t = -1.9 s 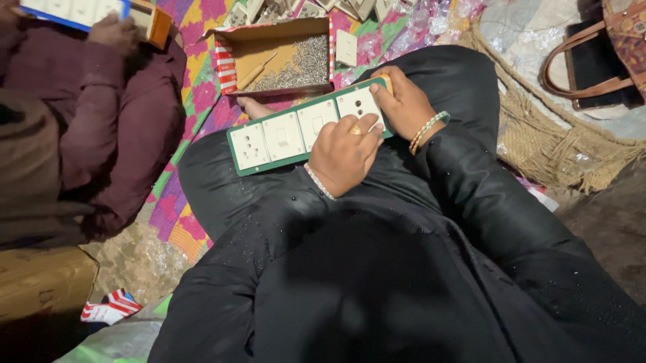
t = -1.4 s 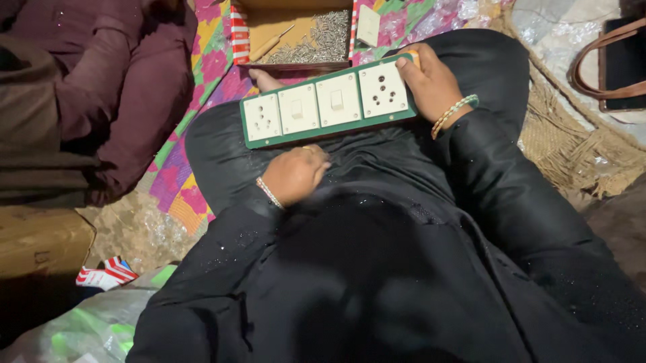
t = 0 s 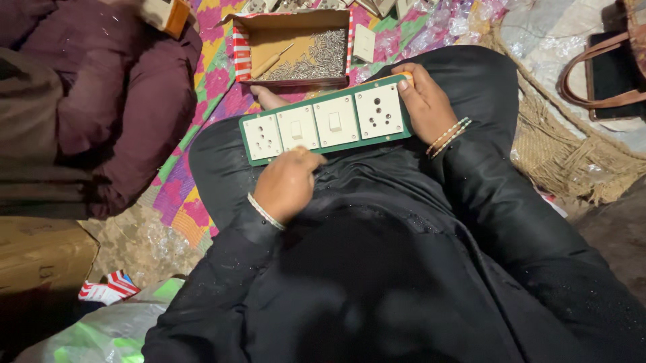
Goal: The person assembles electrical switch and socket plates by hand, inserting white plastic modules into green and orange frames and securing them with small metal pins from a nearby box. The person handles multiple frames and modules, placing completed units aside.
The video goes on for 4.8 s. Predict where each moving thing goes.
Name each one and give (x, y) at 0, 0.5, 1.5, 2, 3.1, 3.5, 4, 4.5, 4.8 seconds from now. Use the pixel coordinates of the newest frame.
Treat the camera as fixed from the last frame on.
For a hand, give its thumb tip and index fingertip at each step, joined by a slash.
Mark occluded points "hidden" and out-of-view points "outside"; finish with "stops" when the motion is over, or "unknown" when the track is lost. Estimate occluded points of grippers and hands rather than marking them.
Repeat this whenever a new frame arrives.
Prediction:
green faceplate with white switches and sockets: (325, 120) (324, 124) (320, 149) (316, 159) (172, 29) (185, 44) (196, 42) (167, 43) (181, 37)
orange-sided wooden base box: (329, 122) (328, 125) (325, 148) (325, 157) (186, 27) (201, 46) (211, 43) (182, 41) (198, 37)
left hand: (308, 172)/(318, 168) (380, 95)/(378, 89) (377, 182)/(371, 103) (318, 189)/(311, 121) (205, 43)/(153, 28) (191, 55)/(180, 51) (201, 85)/(203, 82) (183, 50)/(143, 32) (195, 49)/(173, 35)
right hand: (402, 82)/(396, 76) (404, 82)/(396, 74) (403, 101)/(394, 92) (421, 102)/(406, 89) (329, 98)/(325, 90) (333, 83)/(332, 83) (347, 81)/(345, 74) (355, 80)/(352, 72) (359, 83)/(355, 71)

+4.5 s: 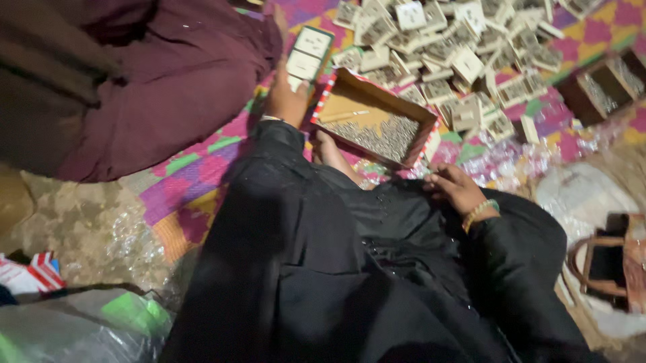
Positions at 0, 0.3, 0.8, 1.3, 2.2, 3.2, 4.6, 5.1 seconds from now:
orange switchboard frame with square cutouts: hidden hidden hidden hidden hidden (346, 100) (412, 156) (407, 171)
white square switch module: hidden hidden hidden hidden (472, 67) (474, 142) (443, 119) (435, 132)
left hand: (303, 83)/(281, 52) (310, 86)/(295, 65) (320, 104)/(313, 91) (344, 120)/(342, 103) (343, 122)/(346, 108) (338, 99)/(346, 95) (378, 184)/(368, 172) (374, 175)/(397, 135)
right hand: (434, 177)/(429, 169) (439, 181)/(435, 170) (437, 180)/(433, 168) (489, 108)/(497, 100) (471, 75)/(480, 65) (490, 147)/(488, 137) (441, 161)/(460, 123) (441, 143)/(447, 127)

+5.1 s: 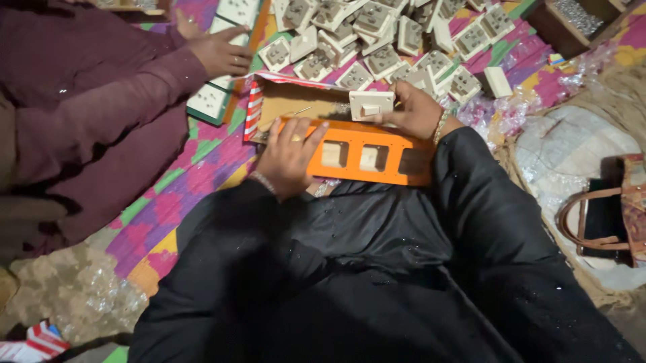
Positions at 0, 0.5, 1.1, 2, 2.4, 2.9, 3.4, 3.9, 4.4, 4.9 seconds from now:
white square switch module: (371, 106) (375, 99) (360, 130) (380, 151) (355, 160) (351, 149) (347, 145) (347, 142) (344, 143) (335, 156)
left hand: (313, 168)/(321, 122) (327, 176)/(320, 127) (328, 177)/(324, 124) (318, 166)/(310, 127) (316, 182)/(312, 129) (323, 180)/(314, 130) (324, 186)/(310, 129) (341, 170)/(321, 131) (335, 149)/(329, 123) (324, 150)/(328, 140)
right hand: (379, 116)/(383, 97) (392, 104)/(386, 95) (379, 133)/(376, 128) (399, 146)/(393, 138) (368, 152)/(363, 142) (366, 150)/(363, 140) (361, 150)/(358, 140) (361, 147)/(356, 136) (354, 157)/(351, 139) (367, 192)/(356, 128)

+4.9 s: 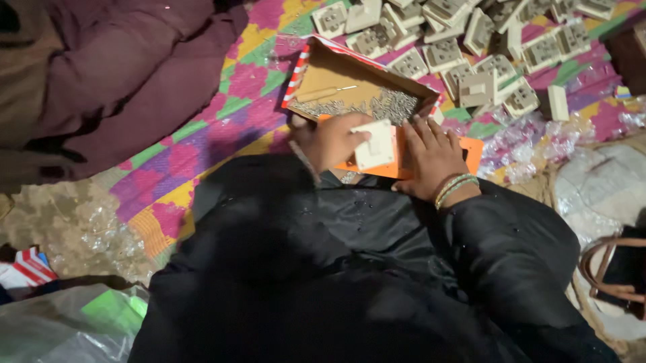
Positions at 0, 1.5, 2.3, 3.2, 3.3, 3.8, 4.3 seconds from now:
orange switchboard frame with square cutouts: (398, 151) (397, 154) (397, 153) (393, 149) (394, 149) (393, 143) (391, 139)
white square switch module: (373, 144) (379, 156) stops
left hand: (367, 135)/(373, 125) (377, 150)/(377, 140) outside (281, 39)/(276, 33) (283, 51)/(278, 40) outside/(267, 3) outside

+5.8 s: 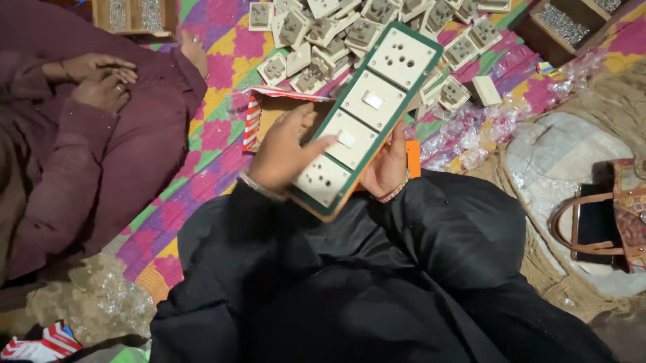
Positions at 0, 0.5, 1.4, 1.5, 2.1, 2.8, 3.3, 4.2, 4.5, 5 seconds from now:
green faceplate with white switches and sockets: (359, 119) (367, 113) (358, 115) (362, 123) (355, 121) (360, 130) (337, 177) (292, 120) (318, 128) (333, 136)
orange-sided wooden base box: (371, 131) (390, 125) (389, 123) (391, 130) (390, 127) (392, 142) (353, 191) (368, 136) (372, 136) (384, 141)
left hand: (331, 141)/(310, 104) (371, 163)/(344, 95) (361, 153)/(325, 91) (371, 159)/(334, 96) (374, 169)/(334, 96) (330, 181)/(336, 109) (298, 201)/(338, 152) (310, 167)/(257, 91) (342, 167)/(280, 105) (304, 139)/(315, 140)
right hand: (405, 121)/(363, 106) (407, 123)/(366, 106) (404, 115)/(370, 101) (405, 117)/(373, 100) (405, 115)/(374, 99) (423, 113)/(373, 95) (415, 115)/(369, 101) (402, 123)/(367, 105) (400, 121)/(369, 105) (403, 122)/(369, 112)

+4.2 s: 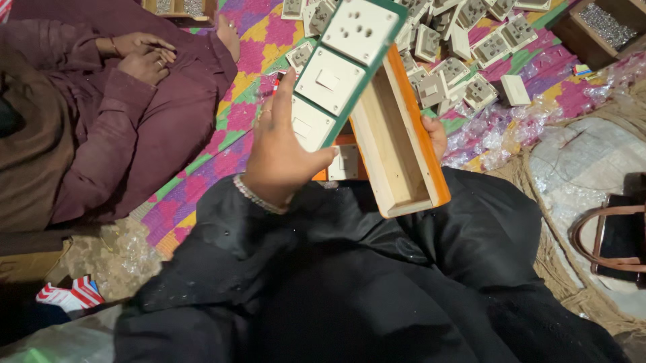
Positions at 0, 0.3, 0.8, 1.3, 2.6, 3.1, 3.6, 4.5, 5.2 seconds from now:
green faceplate with white switches and sockets: (318, 101) (343, 112) (357, 124) (357, 114) (376, 120) (369, 129) (371, 125) (331, 109) (271, 57)
orange-sided wooden base box: (392, 126) (395, 127) (405, 131) (400, 117) (373, 127) (365, 135) (367, 131) (328, 115) (270, 68)
left hand: (331, 149)/(287, 68) (362, 153)/(308, 86) (327, 125)/(338, 126) (325, 132)/(331, 131) (307, 95)/(321, 89) (330, 104)/(332, 89) (344, 123)/(333, 92) (288, 94)/(299, 78) (233, 58)/(237, 46)
right hand: (428, 117)/(394, 98) (426, 116)/(395, 97) (429, 116)/(395, 103) (428, 117)/(394, 107) (429, 111)/(392, 109) (426, 110)/(389, 109) (428, 110)/(391, 109) (415, 106)/(374, 115) (354, 75)/(346, 75)

